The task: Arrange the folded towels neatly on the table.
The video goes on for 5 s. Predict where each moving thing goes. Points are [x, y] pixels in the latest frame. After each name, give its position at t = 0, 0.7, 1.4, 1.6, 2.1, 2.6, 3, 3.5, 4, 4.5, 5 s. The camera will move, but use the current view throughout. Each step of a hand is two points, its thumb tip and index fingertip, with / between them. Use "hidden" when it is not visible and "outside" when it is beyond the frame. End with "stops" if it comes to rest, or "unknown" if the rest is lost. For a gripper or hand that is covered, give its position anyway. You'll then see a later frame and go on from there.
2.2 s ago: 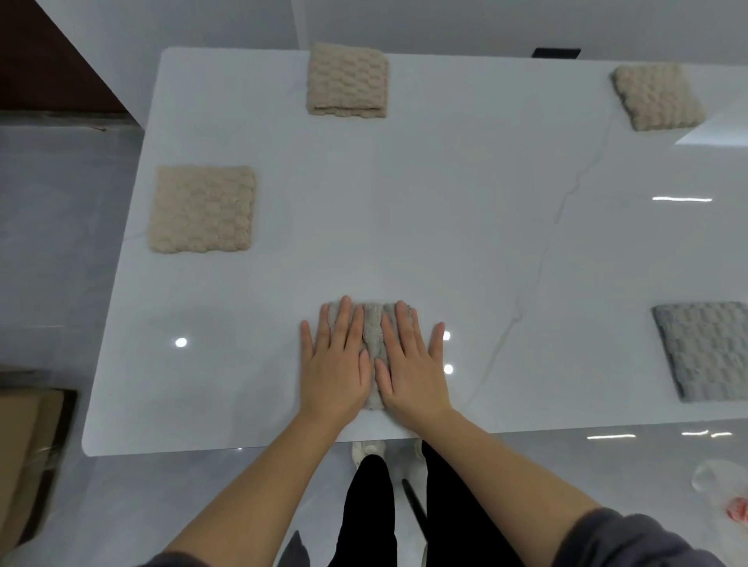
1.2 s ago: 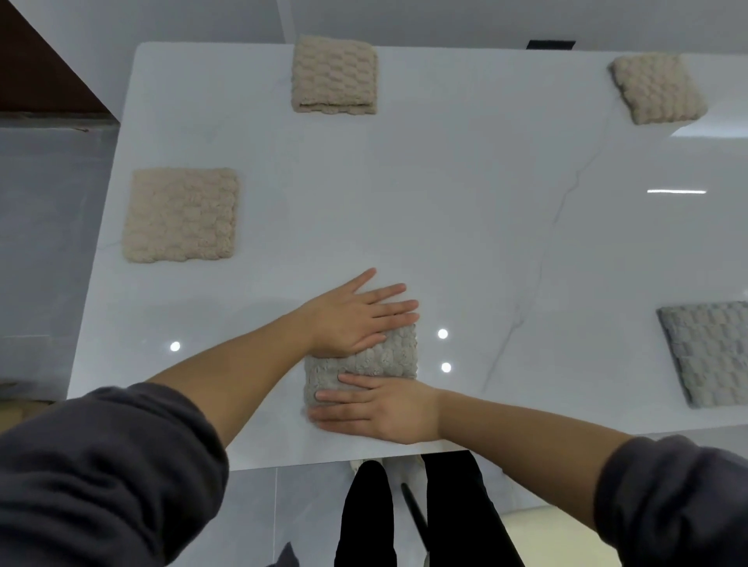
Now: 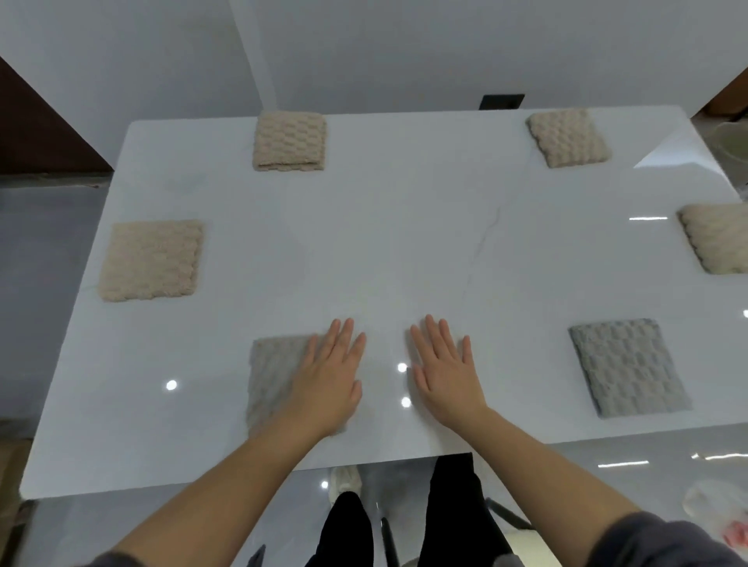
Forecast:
left hand: [359, 370]/[361, 324] [509, 341]/[495, 287] [500, 345]/[495, 283] [514, 344]/[501, 292] [538, 349]/[511, 302] [580, 347]/[547, 317] [616, 356]/[603, 323] [611, 350]/[594, 318] [646, 415]/[674, 394] [634, 397]/[675, 387] [623, 362]/[607, 323]
right hand: [417, 362]/[416, 324] [540, 310]/[527, 286] [550, 317]/[533, 312] [565, 299]/[539, 284] [633, 300]/[606, 284] [660, 334]/[655, 298] [646, 354]/[634, 318] [636, 352]/[617, 319] [635, 329]/[604, 311] [613, 341]/[578, 338] [639, 359]/[616, 324]

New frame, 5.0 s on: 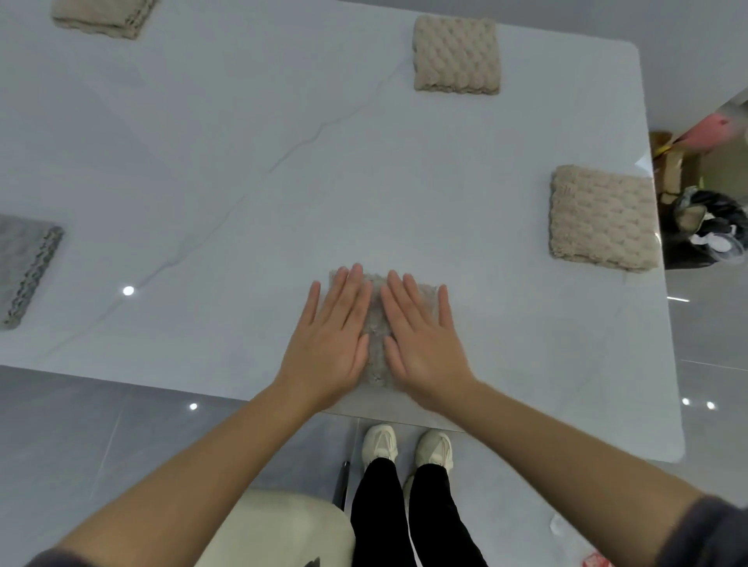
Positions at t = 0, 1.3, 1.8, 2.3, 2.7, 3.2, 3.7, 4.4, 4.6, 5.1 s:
left hand: [360, 330]/[361, 280] [590, 336]/[561, 294] [619, 266]/[585, 232] [623, 244]/[565, 226] [612, 227]/[560, 226] [603, 229]/[561, 225] [606, 229]/[563, 222] [590, 208]/[573, 178] [591, 210]/[574, 181] [604, 222]/[556, 209]
right hand: [389, 333]/[388, 288] [636, 335]/[601, 306] [682, 242]/[642, 228] [637, 192]/[588, 184] [629, 201]/[584, 185] [602, 210]/[562, 195] [604, 205]/[563, 191] [608, 234]/[603, 193] [602, 234]/[598, 196] [604, 211]/[569, 188]

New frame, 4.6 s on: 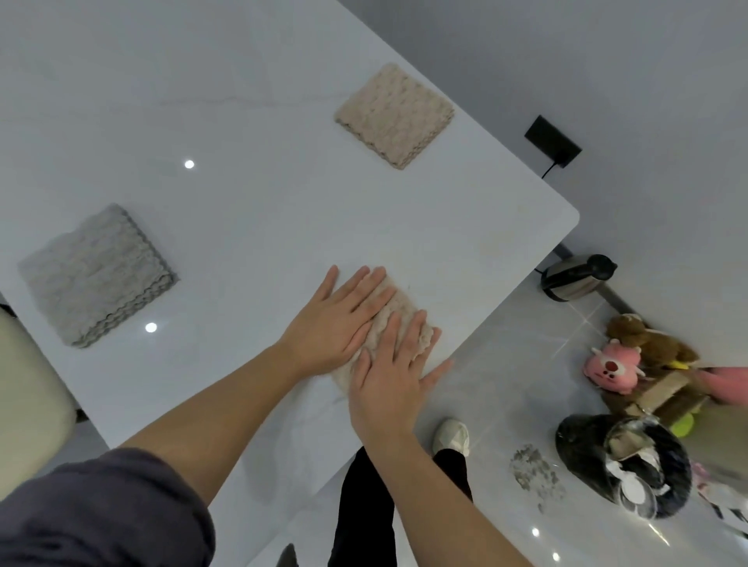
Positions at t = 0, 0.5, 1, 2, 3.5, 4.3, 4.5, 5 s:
left hand: [369, 321]/[385, 287] [362, 338]/[340, 297] [395, 298]/[377, 256] [489, 170]/[459, 144] [384, 96]/[354, 124] [390, 89]/[358, 117] [368, 81]/[326, 77] [365, 97]/[335, 79]
right hand: [367, 350]/[401, 318] [378, 330]/[371, 288] [438, 294]/[430, 257] [529, 140]/[499, 118] [383, 66]/[354, 82] [359, 61]/[324, 68] [388, 55]/[355, 39] [383, 102]/[360, 81]

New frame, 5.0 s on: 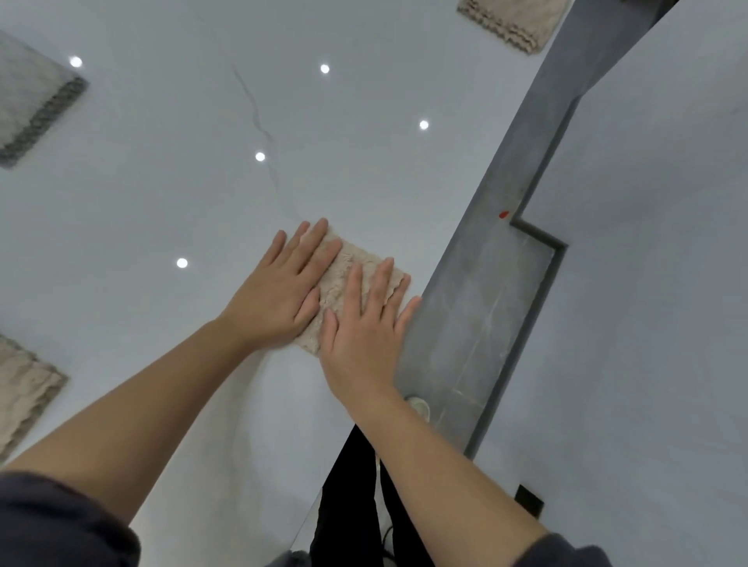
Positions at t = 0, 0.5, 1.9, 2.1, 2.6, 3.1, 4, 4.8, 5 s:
left hand: [319, 286]/[335, 240] [326, 297]/[322, 251] [550, 63]/[536, 42] [543, 31]/[525, 14] [518, 0]/outside [505, 9]/outside outside outside outside
right hand: [332, 309]/[360, 270] [343, 299]/[351, 255] [584, 65]/[579, 29] [565, 24]/outside outside outside outside [508, 13]/outside [534, 2]/outside

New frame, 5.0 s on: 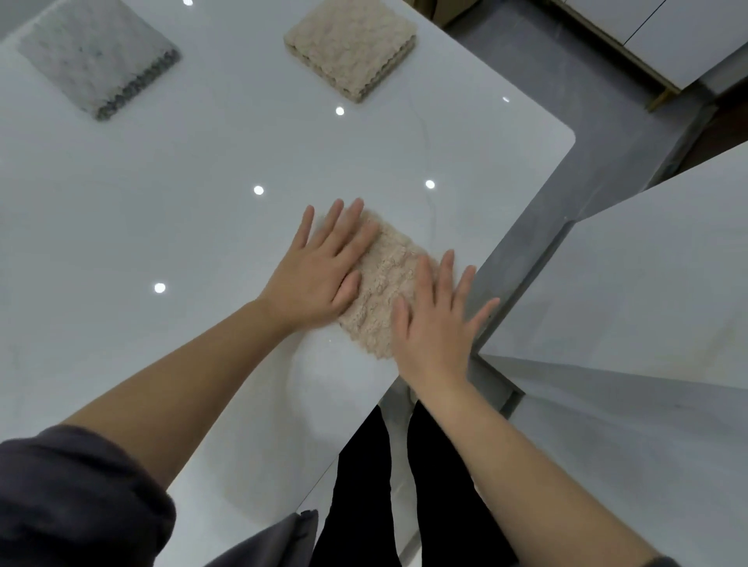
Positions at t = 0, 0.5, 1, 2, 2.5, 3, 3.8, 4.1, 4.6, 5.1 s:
left hand: [359, 266]/[370, 219] [382, 285]/[366, 241] [401, 244]/[393, 200] [449, 171]/[391, 132] [461, 177]/[383, 129] [463, 177]/[384, 120] [444, 120]/[416, 157] [384, 41]/[374, 82] [367, 43]/[346, 79] [362, 55]/[342, 90]
right hand: [404, 295]/[427, 255] [393, 283]/[392, 241] [445, 226]/[428, 191] [446, 130]/[411, 127] [454, 92]/[422, 113] [451, 92]/[431, 112] [410, 59]/[404, 84] [338, 19]/[313, 46] [342, 20]/[310, 53] [338, 36]/[311, 64]

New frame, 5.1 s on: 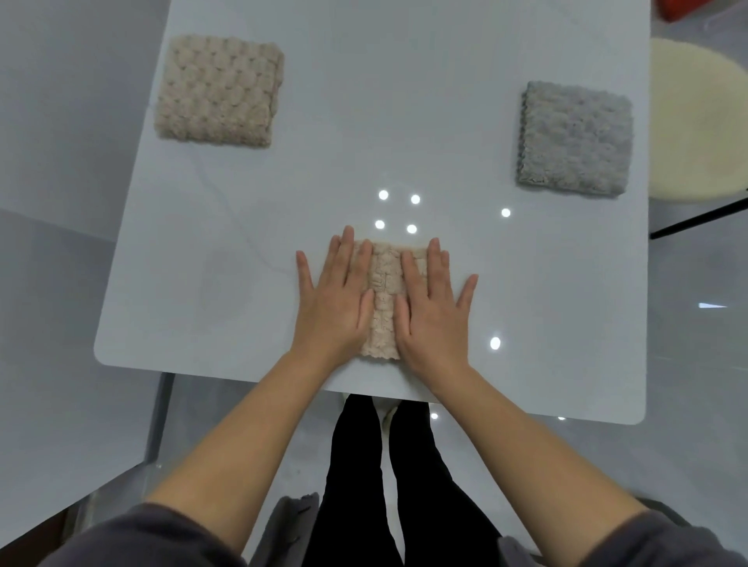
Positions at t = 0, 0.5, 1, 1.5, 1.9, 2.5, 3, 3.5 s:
left hand: [365, 286]/[361, 241] [385, 350]/[424, 336] [394, 343]/[435, 329] [373, 302]/[367, 249] [376, 303]/[366, 251] [534, 328]/[486, 274] [544, 344]/[490, 273] [548, 343]/[488, 264]
right hand: [402, 293]/[409, 253] [408, 241]/[383, 211] [376, 263]/[347, 247] [396, 301]/[402, 256] [409, 298]/[415, 252] [579, 299]/[546, 271] [621, 268]/[567, 274] [607, 230]/[566, 248]

